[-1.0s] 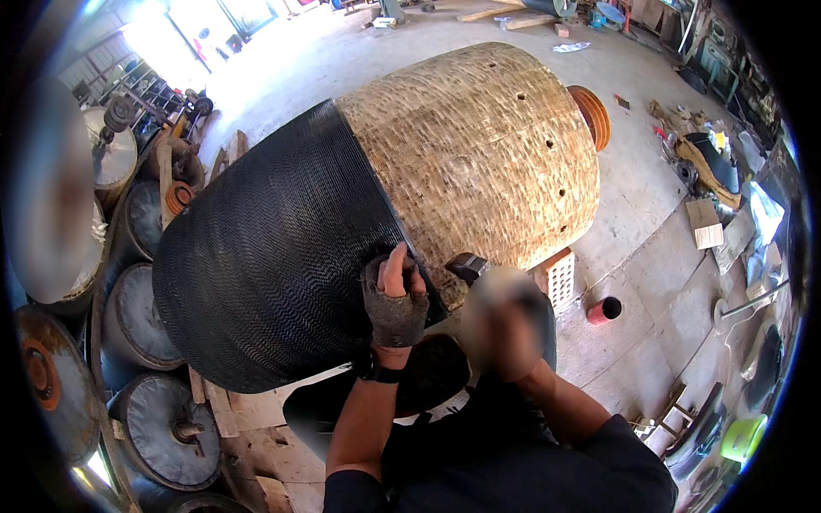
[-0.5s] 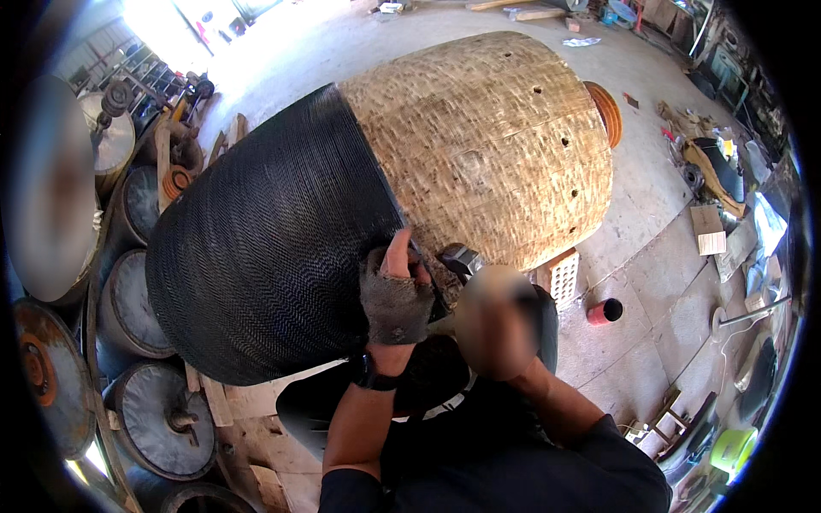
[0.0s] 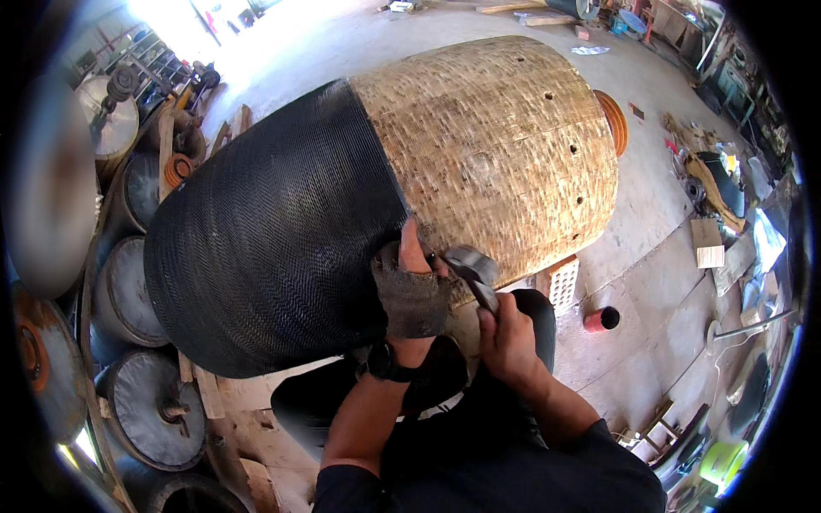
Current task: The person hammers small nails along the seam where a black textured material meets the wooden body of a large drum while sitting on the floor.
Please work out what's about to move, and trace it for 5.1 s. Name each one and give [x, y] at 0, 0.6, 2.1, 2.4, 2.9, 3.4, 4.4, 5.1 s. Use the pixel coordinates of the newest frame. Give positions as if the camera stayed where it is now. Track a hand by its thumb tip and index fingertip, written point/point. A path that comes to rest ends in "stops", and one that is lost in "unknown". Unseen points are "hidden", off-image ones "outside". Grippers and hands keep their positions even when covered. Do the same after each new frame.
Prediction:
metal hammer: [472, 268] [477, 267] [469, 262] [476, 265] [483, 274] [482, 299] stops
left hand: [436, 266]/[404, 221] [450, 375]/[446, 358] [346, 224]/[341, 201] [343, 220]/[341, 195] [337, 213]/[337, 186] [428, 288]/[428, 268] [451, 302]/[434, 264] [456, 387]/[453, 371]
right hand: [477, 311]/[489, 303] [480, 312]/[486, 304] [486, 314]/[492, 306] [481, 312]/[488, 307] [484, 316]/[493, 316] [490, 344]/[500, 345] [487, 341]/[497, 334] [498, 342]/[502, 343]

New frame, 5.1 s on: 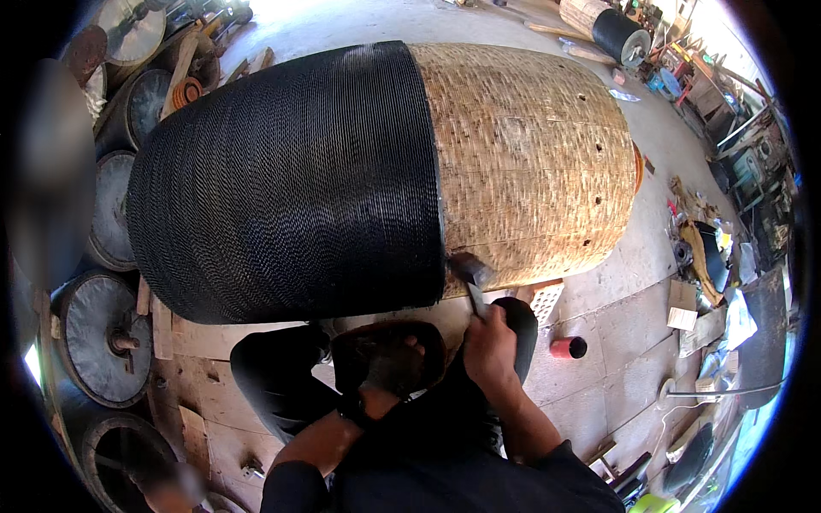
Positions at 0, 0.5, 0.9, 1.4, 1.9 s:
metal hammer: [471, 272] [487, 277] [520, 300] [479, 275] [528, 320]
left hand: [419, 367]/[418, 350] [402, 287]/[406, 268] [384, 203]/[400, 178] [382, 194]/[396, 173] [375, 185]/[390, 163]

